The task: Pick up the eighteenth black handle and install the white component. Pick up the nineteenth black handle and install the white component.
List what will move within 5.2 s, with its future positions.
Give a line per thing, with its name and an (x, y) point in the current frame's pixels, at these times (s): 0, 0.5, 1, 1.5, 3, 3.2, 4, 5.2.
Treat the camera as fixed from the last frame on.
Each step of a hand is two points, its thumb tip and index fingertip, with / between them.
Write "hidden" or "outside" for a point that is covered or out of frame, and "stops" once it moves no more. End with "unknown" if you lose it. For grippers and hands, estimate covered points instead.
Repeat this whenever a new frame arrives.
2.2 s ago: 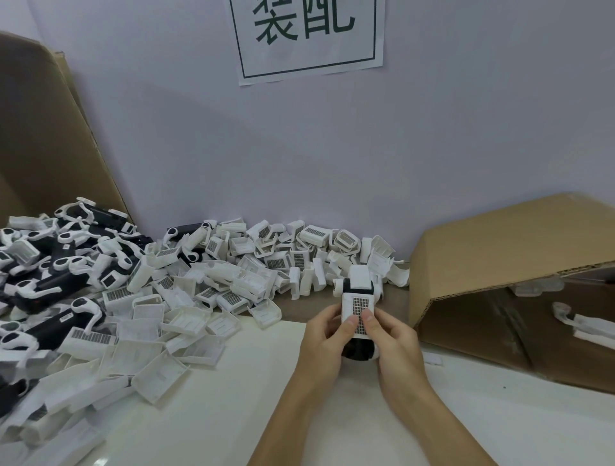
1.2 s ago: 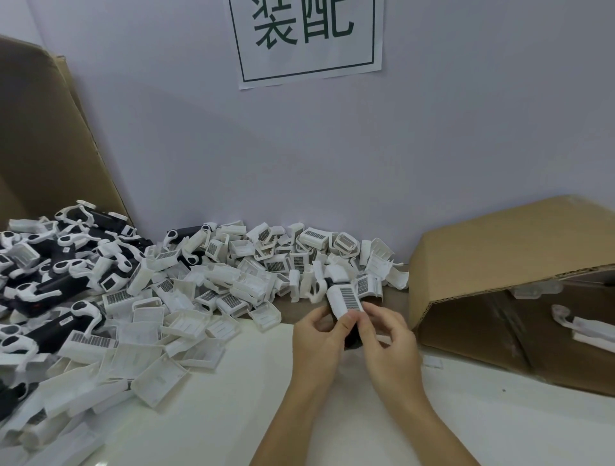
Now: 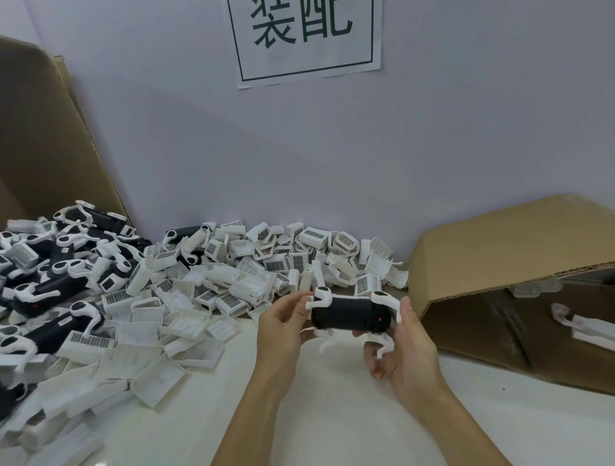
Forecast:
black handle with white legs and fitted cover: (351, 314) (347, 314) (329, 314) (325, 315) (390, 233) (582, 169) hidden hidden
left hand: (306, 298)/(317, 294) (305, 298)/(313, 291) (287, 297)/(296, 286) (299, 295)/(297, 292) (275, 301)/(272, 287) (282, 314)/(281, 294) (292, 326)/(304, 322) (107, 301)/(107, 274)
right hand: (398, 300)/(358, 304) (365, 320)/(358, 305) (362, 313)/(341, 311) (328, 352)/(337, 308) (397, 240)/(383, 244) (553, 172)/(518, 181) (367, 343)/(346, 336) (367, 342)/(346, 339)

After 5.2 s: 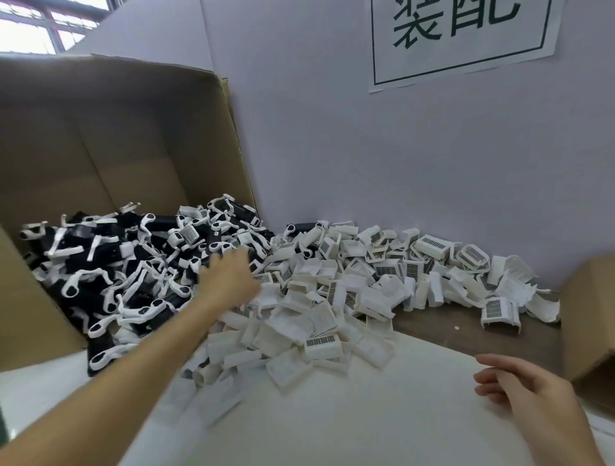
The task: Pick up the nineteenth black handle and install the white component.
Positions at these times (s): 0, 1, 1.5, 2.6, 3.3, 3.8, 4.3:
black handle with white legs: hidden (405, 303) (470, 339) (482, 335) (483, 338) (494, 360) (496, 363)
left hand: (248, 281)/(248, 259) (386, 306)/(403, 292) (444, 334)/(465, 304) (494, 335)/(489, 326) (488, 335)/(485, 328) (472, 366)/(489, 356) (469, 370)/(487, 364)
right hand: (501, 378)/(475, 368) (480, 367)/(469, 348) (462, 367)/(473, 347) (455, 370)/(470, 341) (458, 376)/(475, 349) (481, 351)/(508, 326) (488, 349)/(509, 344)

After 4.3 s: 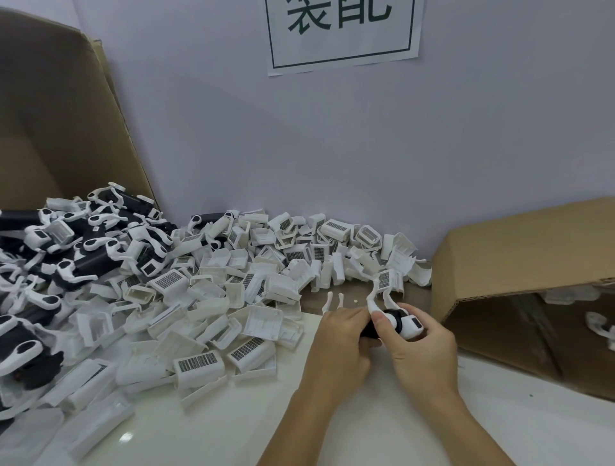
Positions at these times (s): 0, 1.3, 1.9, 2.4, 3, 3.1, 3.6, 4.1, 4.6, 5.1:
black handle with white legs: (378, 325) (331, 309) (343, 304) (354, 304) (356, 303) (356, 303) (357, 305) stops
left hand: (362, 335)/(375, 327) (338, 288)/(344, 296) (327, 295)/(350, 291) (342, 296)/(357, 288) (344, 296)/(358, 285) (344, 296)/(358, 287) stops
right hand: (374, 314)/(391, 306) (395, 335)/(382, 309) (364, 331)/(349, 331) (367, 330)/(359, 330) (370, 327)/(364, 317) (367, 326)/(363, 315) (367, 333)/(362, 321) (370, 329)/(365, 320) (368, 331)/(364, 322) (375, 335)/(371, 329)

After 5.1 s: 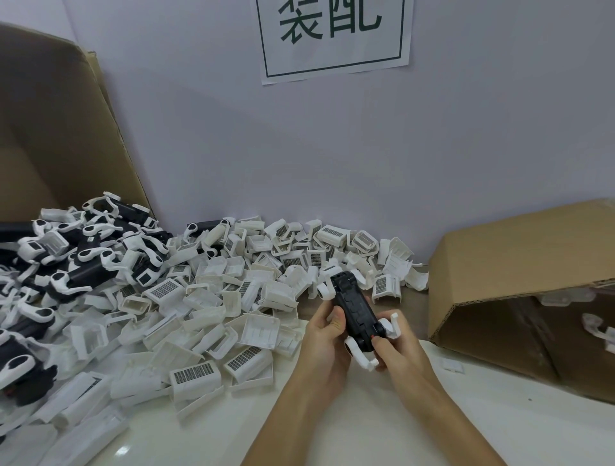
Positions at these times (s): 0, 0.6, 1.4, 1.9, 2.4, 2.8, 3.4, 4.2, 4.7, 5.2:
black handle with white legs: (357, 310) (330, 313) (357, 304) (334, 305) (329, 301) (317, 304) (330, 316) (352, 320) (364, 315) (361, 317)
white cover with black grid: (385, 286) (385, 286) (385, 286) (385, 286) (381, 285) (385, 291) (398, 315) (376, 308) (368, 313) (364, 317)
left hand: (343, 305)/(355, 298) (338, 296)/(339, 303) (347, 297)/(361, 307) (317, 292)/(340, 310) (313, 293)/(336, 306) (299, 296)/(320, 303) (315, 302)/(339, 314) (341, 307)/(358, 310) (340, 316)/(354, 338) (336, 314)/(352, 336)
right hand: (373, 341)/(368, 335) (355, 340)/(354, 309) (377, 317)/(369, 299) (391, 291)/(377, 280) (367, 290)/(388, 283) (398, 292)/(384, 292) (406, 312)/(384, 308) (366, 315)/(383, 287) (352, 322)/(377, 296) (349, 326)/(369, 303)

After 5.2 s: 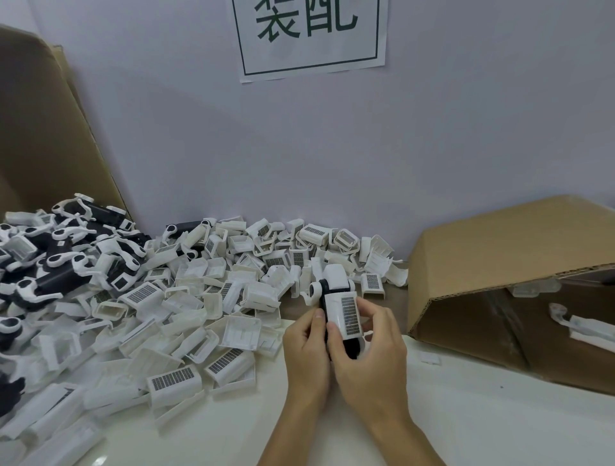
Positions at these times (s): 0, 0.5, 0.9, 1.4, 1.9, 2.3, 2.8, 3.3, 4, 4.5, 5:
black handle with white legs: (341, 315) (329, 315) (369, 322) (360, 326) (353, 321) (353, 319) (349, 312) (337, 297) (344, 318) stops
white cover with black grid: (344, 315) (328, 313) (368, 326) (359, 327) (353, 321) (352, 318) (348, 309) (335, 293) (345, 308) hidden hidden
left hand: (317, 312)/(333, 334) (318, 297)/(341, 311) (364, 306)/(374, 301) (346, 296)/(364, 318) (351, 298)/(368, 304) (346, 307)/(364, 309) (344, 313)/(355, 302) (326, 295)/(343, 294) (309, 297)/(326, 295) (313, 286)/(327, 301) (307, 291)/(324, 301)
right hand: (329, 324)/(349, 300) (326, 328)/(334, 301) (372, 300)/(352, 297) (364, 302)/(345, 304) (359, 304)/(340, 302) (354, 306)/(341, 305) (359, 309)/(346, 299) (335, 321)/(351, 290) (368, 305)/(352, 320) (385, 303)/(358, 301) (361, 318)/(347, 316)

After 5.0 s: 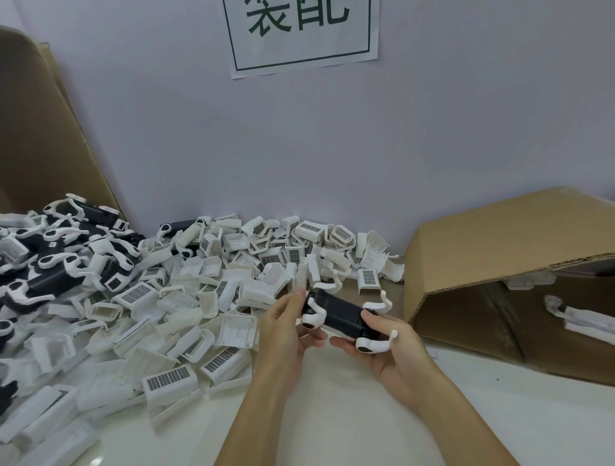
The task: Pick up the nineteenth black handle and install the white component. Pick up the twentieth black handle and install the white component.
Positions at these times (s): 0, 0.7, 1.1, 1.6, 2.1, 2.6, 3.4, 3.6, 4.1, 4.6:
black handle with white legs: (340, 316) (328, 310) (339, 307) (318, 310) (337, 298) (436, 194) hidden hidden hidden hidden
white cover with black grid: hidden hidden (343, 297) (315, 304) (338, 291) hidden hidden hidden hidden hidden
left hand: (303, 287)/(320, 297) (287, 294)/(302, 294) (294, 299)/(306, 282) (297, 291)/(307, 304) (280, 279)/(306, 295) (270, 314)/(285, 296) (309, 323)/(326, 317) (322, 291)/(335, 290) (135, 287)/(112, 274) (125, 280)/(124, 261)
right hand: (357, 314)/(344, 311) (359, 313)/(339, 301) (351, 312)/(356, 296) (322, 340)/(324, 309) (341, 308)/(341, 298) (449, 208)/(427, 198) (365, 331)/(347, 325) (366, 330)/(346, 325) (360, 333)/(343, 330) (360, 334)/(342, 332)

